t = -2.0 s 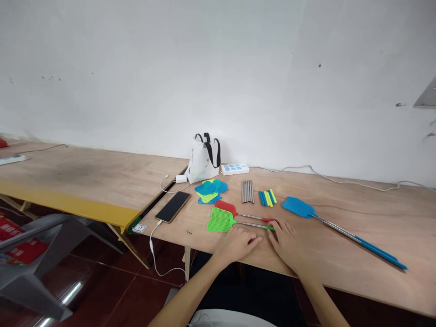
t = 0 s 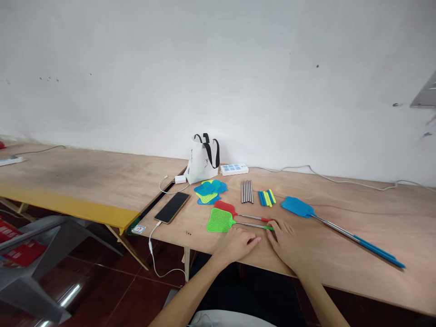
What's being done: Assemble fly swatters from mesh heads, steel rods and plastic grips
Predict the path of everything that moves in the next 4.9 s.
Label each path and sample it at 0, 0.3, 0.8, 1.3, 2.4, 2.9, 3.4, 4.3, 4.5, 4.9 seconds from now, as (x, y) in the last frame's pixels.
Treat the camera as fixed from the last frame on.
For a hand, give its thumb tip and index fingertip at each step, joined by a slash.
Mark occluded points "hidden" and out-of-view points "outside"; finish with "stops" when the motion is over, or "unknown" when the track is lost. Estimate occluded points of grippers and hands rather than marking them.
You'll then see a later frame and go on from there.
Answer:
green fly swatter: (242, 223) (242, 223) (242, 223) (242, 223) (249, 216) (289, 217) (331, 230) (326, 235) stops
red fly swatter: (246, 216) (246, 216) (246, 216) (246, 216) (250, 214) (289, 221) (330, 227) stops
right hand: (269, 230)/(266, 227) (269, 230)/(267, 227) (269, 230)/(267, 228) (269, 230)/(267, 228) (254, 217)/(243, 214) (293, 220)/(280, 213) (325, 226)/(315, 219) (320, 229)/(315, 224) (320, 228)/(317, 220) (322, 231)/(322, 224)

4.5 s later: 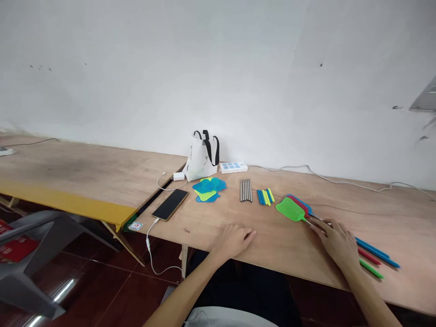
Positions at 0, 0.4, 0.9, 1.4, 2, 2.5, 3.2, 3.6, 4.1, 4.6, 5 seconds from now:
blue mesh head: (204, 185) (204, 185) (204, 185) (204, 185) (204, 185) (205, 186) (211, 187) (210, 215) (208, 216) (203, 213) (203, 213)
blue mesh head: (217, 184) (217, 184) (217, 184) (217, 184) (217, 184) (218, 184) (219, 182) (227, 206) (228, 209) (217, 201) (220, 206)
blue plastic grip: (259, 197) (259, 197) (259, 197) (259, 197) (259, 197) (259, 196) (260, 199) (264, 211) stops
blue plastic grip: (262, 197) (262, 197) (262, 197) (262, 197) (262, 197) (262, 196) (263, 198) (266, 210) stops
left hand: (255, 233)/(249, 241) (255, 233)/(249, 242) (255, 233)/(247, 243) (223, 209)/(218, 220) (211, 207)/(210, 203) (222, 195)/(217, 184) (220, 192)/(224, 184) (221, 219)/(230, 213) (243, 226)/(242, 223) (241, 208)/(237, 205) (247, 207)/(244, 199)
right hand: (317, 227)/(314, 219) (318, 230)/(318, 223) (321, 233)/(318, 222) (300, 230)/(294, 219) (261, 206)/(257, 201) (259, 206)/(256, 201) (259, 207)/(256, 208) (265, 225)/(260, 220) stops

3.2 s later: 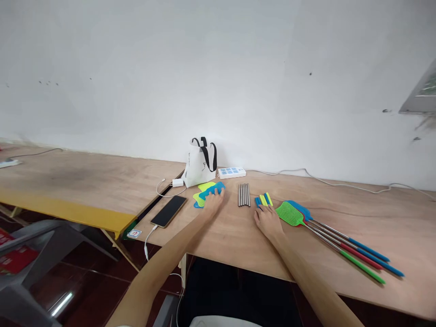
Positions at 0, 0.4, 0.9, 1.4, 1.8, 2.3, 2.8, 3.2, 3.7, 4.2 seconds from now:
blue mesh head: (209, 193) (208, 221) (206, 222) (202, 219) stops
blue mesh head: (217, 188) (224, 212) (225, 215) (214, 207) (217, 211) stops
steel rod: (239, 195) (239, 195) (239, 195) (239, 195) (239, 195) (241, 196) (246, 227) (250, 230) (244, 228) (244, 227)
steel rod: (241, 195) (241, 195) (241, 195) (241, 195) (241, 195) (244, 196) (248, 228) (252, 231) (246, 229) (246, 227)
blue plastic grip: (258, 203) (261, 216) (262, 217) (263, 216) (263, 217) (263, 218) (263, 217) (261, 220) stops
blue plastic grip: (260, 203) (263, 215) (265, 216) (265, 215) (265, 216) (266, 217) (265, 216) (264, 218) stops
bunch of steel rods: (246, 194) (246, 194) (246, 194) (246, 194) (246, 194) (249, 195) (257, 196) stops
left hand: (219, 198)/(222, 190) (220, 225)/(229, 219) (241, 232)/(241, 228) (239, 213)/(236, 210) (245, 212)/(243, 204) (245, 209)/(244, 205) (259, 253)/(251, 240) (259, 251)/(258, 237) (253, 253)/(252, 229) (253, 249)/(254, 232)
right hand: (257, 212)/(255, 213) (264, 231)/(259, 226) (264, 234)/(260, 226) (264, 234)/(260, 226) (264, 234)/(260, 226) (264, 234)/(260, 226) (264, 234)/(259, 225) (264, 235)/(259, 230) (262, 236)/(256, 230) (261, 236)/(255, 228)

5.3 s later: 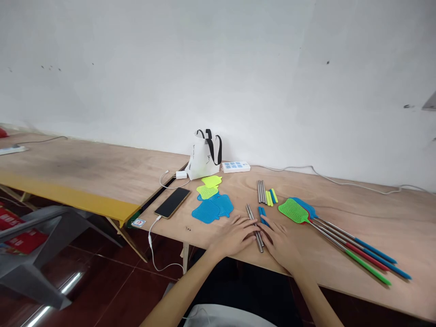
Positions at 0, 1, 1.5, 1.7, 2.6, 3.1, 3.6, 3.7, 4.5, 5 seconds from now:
blue mesh head: (205, 213) (200, 213) (199, 214) (198, 214) (194, 215) stops
blue mesh head: (221, 205) (216, 207) (214, 206) (213, 206) (211, 210) stops
steel rod: (253, 228) (248, 222) (249, 223) (249, 223) (246, 222) (242, 217) (241, 215) (241, 215) (241, 220) (242, 220)
steel rod: (256, 227) (249, 225) stops
blue plastic grip: (261, 215) (267, 219) (268, 219) (268, 219) (269, 220) (271, 218) (270, 218) (270, 218) (273, 219) (272, 221)
blue plastic grip: (264, 213) (273, 216) stops
left hand: (256, 238)/(263, 231) (245, 224)/(247, 222) (244, 225)/(247, 221) (243, 226)/(245, 223) (244, 223)/(239, 225) (241, 219)/(241, 221) (241, 217)/(241, 219) (241, 217)/(241, 218) (246, 224)/(243, 226) (246, 224)/(241, 227)
right hand: (263, 234)/(256, 225) (278, 227)/(271, 223) (277, 228)/(270, 224) (278, 228)/(269, 223) (276, 226)/(275, 224) (280, 223)/(277, 221) stops

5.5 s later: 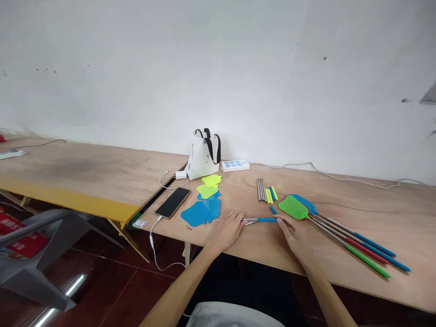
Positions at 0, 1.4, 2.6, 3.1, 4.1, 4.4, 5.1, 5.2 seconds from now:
steel rod: (240, 226) (249, 229) (245, 218) (245, 219) (244, 223) stops
blue plastic grip: (267, 220) (256, 214) (257, 214) (257, 214) (257, 214) (257, 214) (260, 218) (259, 217)
blue plastic grip: (275, 212) (275, 213) (282, 218) (279, 219) (264, 222) stops
left hand: (246, 222)/(243, 224) (250, 227)/(247, 224) (246, 219)/(242, 222) (246, 220)/(243, 222) (248, 224)/(246, 225) (246, 223)/(243, 223) (245, 224)/(254, 222) (245, 223)/(252, 221)
right hand: (279, 220)/(274, 216) (275, 223)/(272, 215) (285, 218)/(286, 216) (281, 218)/(282, 217) (270, 223)/(268, 219) (272, 225)/(268, 218) (265, 229)/(260, 216) (266, 228)/(261, 217)

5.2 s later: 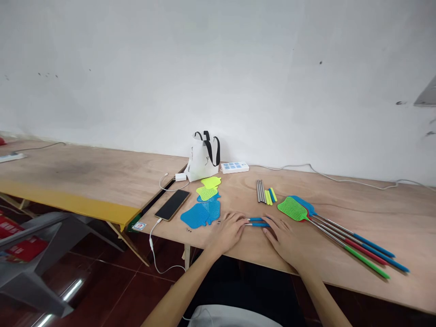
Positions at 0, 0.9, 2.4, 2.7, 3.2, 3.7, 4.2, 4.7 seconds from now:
blue mesh head: (194, 216) (194, 216) (196, 217) (197, 218) (198, 218) (210, 199) (231, 206) (235, 209)
steel rod: (243, 224) (243, 221) (243, 223) (243, 226) (241, 236) (247, 231) (274, 227) (275, 228)
blue plastic grip: (262, 225) (261, 223) (262, 226) (263, 231) (269, 241) (275, 237) (301, 241) (302, 241)
left hand: (244, 225)/(252, 222) (240, 225)/(247, 220) (207, 215)/(202, 200) (208, 223)/(200, 204) (200, 232)/(193, 207) (213, 197)/(208, 197) (230, 202)/(225, 205) (235, 205)/(230, 207)
right hand: (266, 230)/(260, 218) (266, 229)/(262, 222) (264, 231)/(260, 224) (257, 236)/(252, 227) (238, 238)/(233, 233) (238, 228)/(237, 233) (260, 222)/(255, 220) (260, 222)/(255, 220)

